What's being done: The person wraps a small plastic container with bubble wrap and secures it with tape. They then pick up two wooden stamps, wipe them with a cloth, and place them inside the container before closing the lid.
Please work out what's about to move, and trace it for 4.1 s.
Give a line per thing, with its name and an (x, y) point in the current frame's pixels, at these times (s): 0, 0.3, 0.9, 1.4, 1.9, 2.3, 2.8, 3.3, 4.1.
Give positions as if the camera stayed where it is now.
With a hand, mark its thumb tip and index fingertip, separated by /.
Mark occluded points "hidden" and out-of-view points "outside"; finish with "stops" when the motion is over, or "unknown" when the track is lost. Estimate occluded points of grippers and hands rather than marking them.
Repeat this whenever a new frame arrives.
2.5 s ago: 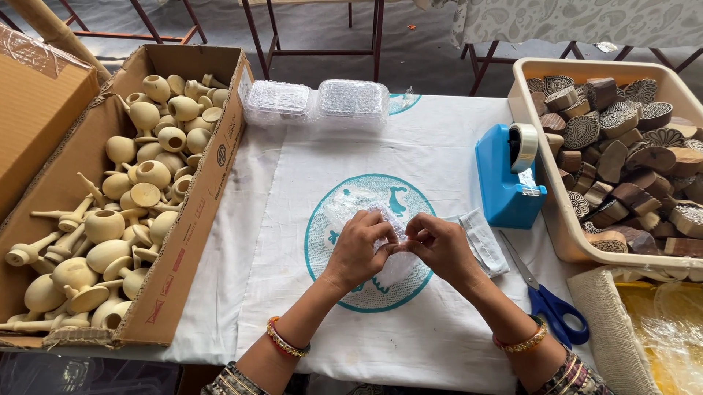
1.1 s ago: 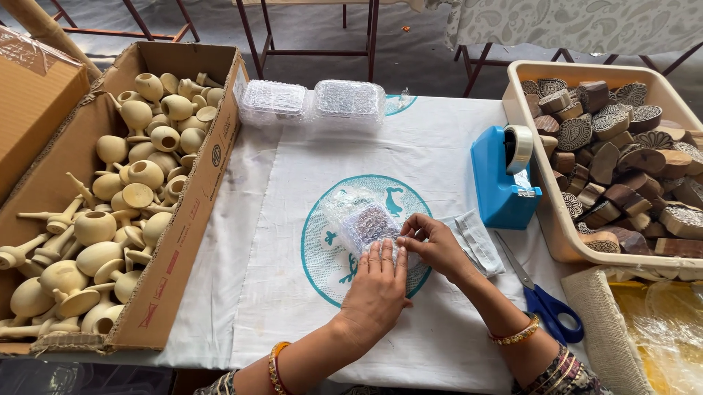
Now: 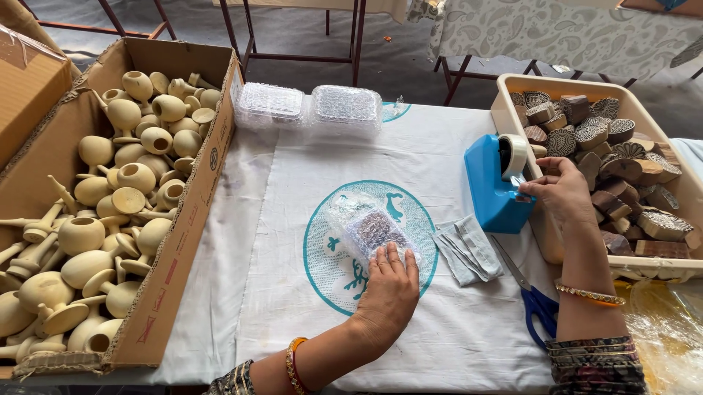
bubble-wrapped plastic container: (376, 233) (377, 233) (377, 234) (378, 233) (378, 234) (379, 233) (379, 232) (381, 233) (385, 251)
strip of clear tape: (516, 182) (521, 184) (521, 197) (520, 204) (527, 198) (524, 212) (519, 214) (425, 251) (396, 241)
left hand: (399, 285)/(407, 250) (399, 286)/(407, 250) (399, 286)/(407, 250) (398, 287)/(408, 251) (399, 288)/(408, 251) (398, 287)/(407, 251) (399, 286)/(408, 251) (390, 258)/(394, 245) (387, 254)/(389, 239)
right hand: (523, 185)/(538, 162) (530, 190)/(544, 167) (534, 210)/(552, 191) (521, 218)/(544, 196) (531, 209)/(553, 192) (518, 217)/(548, 196) (514, 226)/(536, 202) (430, 249)/(428, 227) (406, 245)/(407, 191)

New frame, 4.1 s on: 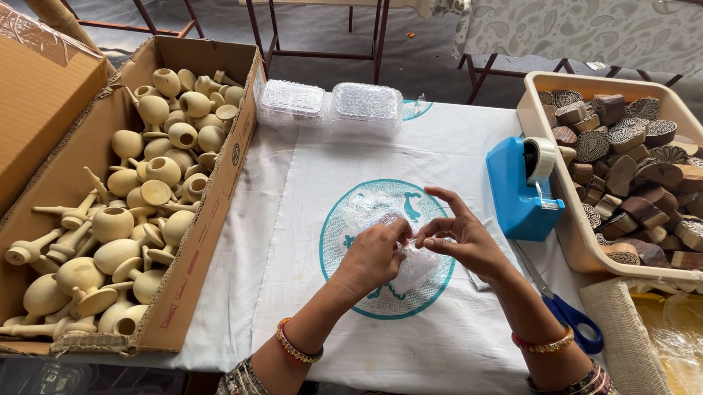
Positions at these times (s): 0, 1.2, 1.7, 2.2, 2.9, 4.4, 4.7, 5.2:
bubble-wrapped plastic container: (402, 252) (407, 252) (403, 253) (399, 255) (404, 253) (391, 244) stops
left hand: (404, 256)/(406, 241) (404, 255)/(410, 227) (393, 251)/(412, 205) (400, 251)/(404, 204) (399, 240)/(403, 208) (365, 215)/(343, 204) (366, 214)/(340, 214) (361, 212)/(349, 221)
right hand: (424, 247)/(427, 192) (424, 237)/(458, 163) (408, 253)/(419, 181) (406, 249)/(413, 189) (413, 242)/(401, 199) (387, 241)/(397, 215) (386, 216)/(403, 195) (378, 202)/(381, 205)

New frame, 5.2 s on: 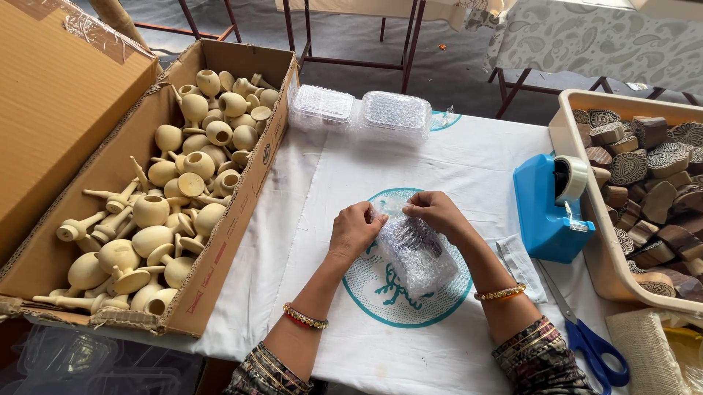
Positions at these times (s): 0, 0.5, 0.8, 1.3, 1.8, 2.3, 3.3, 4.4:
left hand: (387, 216)/(374, 225) (391, 208)/(385, 203) (398, 212)/(398, 212) (395, 214)/(398, 216) (415, 214)/(407, 222) (413, 217)/(408, 211) (412, 211)/(416, 198) outside
right hand: (404, 208)/(407, 211) (394, 211)/(392, 192) (400, 201)/(401, 199) (419, 183)/(419, 184) (408, 186)/(408, 186) (484, 141)/(488, 124) (416, 203)/(418, 179) (406, 214)/(401, 213)

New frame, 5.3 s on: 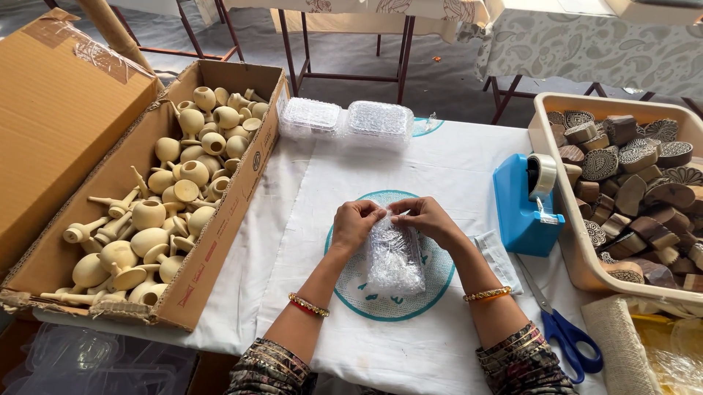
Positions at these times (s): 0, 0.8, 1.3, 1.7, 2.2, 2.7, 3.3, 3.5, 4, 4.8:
left hand: (384, 212)/(381, 216) (388, 230)/(387, 226) (378, 239)/(396, 230) (373, 244)/(390, 236) (393, 235)/(387, 224) (392, 215)/(385, 224) (382, 237)/(390, 222) (388, 239)/(391, 227) (395, 245)/(394, 224) (396, 246)/(395, 224)
right hand: (393, 220)/(389, 209) (398, 225)/(396, 225) (417, 239)/(395, 232) (409, 238)/(397, 231) (404, 243)/(393, 236) (403, 242)/(393, 235) (404, 243)/(392, 236) (406, 238)/(397, 223) (566, 207)/(566, 201) (574, 203)/(594, 187)

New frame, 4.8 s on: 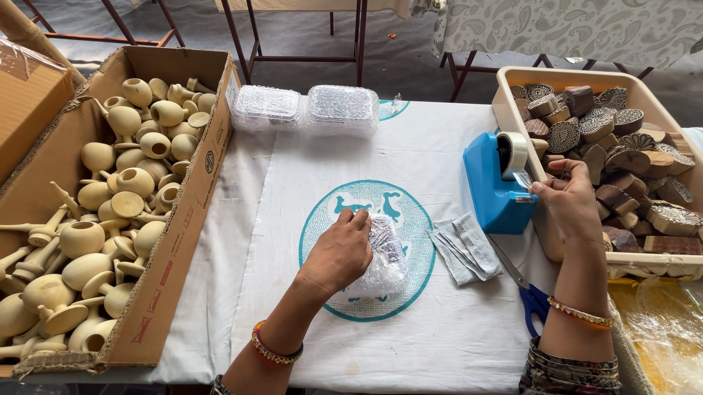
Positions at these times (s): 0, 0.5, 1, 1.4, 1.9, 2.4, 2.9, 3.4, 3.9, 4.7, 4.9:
strip of clear tape: (524, 180) (521, 197) (522, 209) (407, 223) (372, 222) (367, 224) (368, 224) (364, 225) (363, 221) hidden hidden
left hand: (368, 242)/(365, 218) (368, 245)/(365, 219) (368, 244)/(365, 218) (366, 243)/(366, 215) (358, 234)/(363, 217) (374, 234)/(365, 224) (365, 227)/(364, 224) (362, 225)/(351, 188) (370, 225)/(371, 215) (364, 224)/(367, 219) (364, 225)/(369, 221)
right hand: (538, 181)/(554, 164) (525, 209)/(551, 182) (520, 216)/(546, 192) (416, 227)/(416, 204) (374, 224)/(383, 188) (373, 221)/(387, 184) (374, 223)/(381, 185) (371, 223)/(367, 212) (370, 222)/(370, 218) (374, 219)/(369, 217) (373, 215)/(369, 207)

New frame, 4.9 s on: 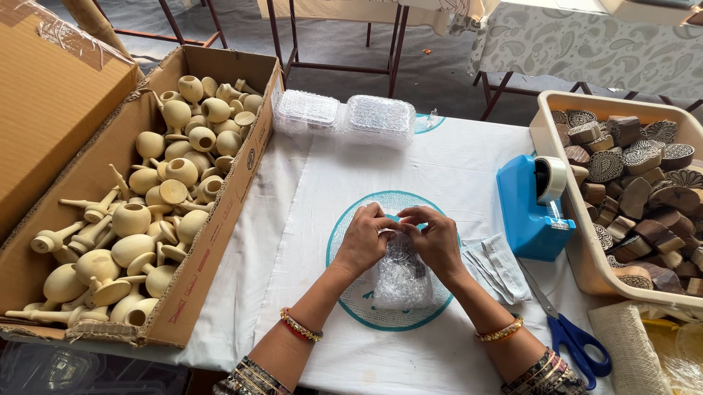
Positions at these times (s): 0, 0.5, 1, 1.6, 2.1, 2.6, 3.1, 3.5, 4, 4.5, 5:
bubble-wrapped plastic container: (403, 272) (402, 273) (401, 274) (403, 272) (398, 270) (422, 230) (412, 233) (407, 232) (402, 227) (402, 215) (329, 99)
left hand: (393, 234)/(399, 230) (394, 235)/(394, 215) (399, 228)/(398, 224) (391, 236)/(389, 230) (391, 230)/(398, 226) (381, 204)/(394, 228) (385, 217)/(377, 205) (401, 272)/(395, 196) (393, 262)/(384, 186) (373, 199)/(350, 170) (342, 188)/(326, 177)
right hand: (403, 224)/(399, 216) (402, 225)/(402, 218) (398, 227)/(400, 223) (409, 222)/(404, 216) (399, 312)/(386, 264) (441, 228)/(437, 197) (438, 217)/(448, 198) (421, 275)/(418, 205) (414, 269)/(420, 203) (405, 252)/(419, 192) (331, 130)/(350, 75)

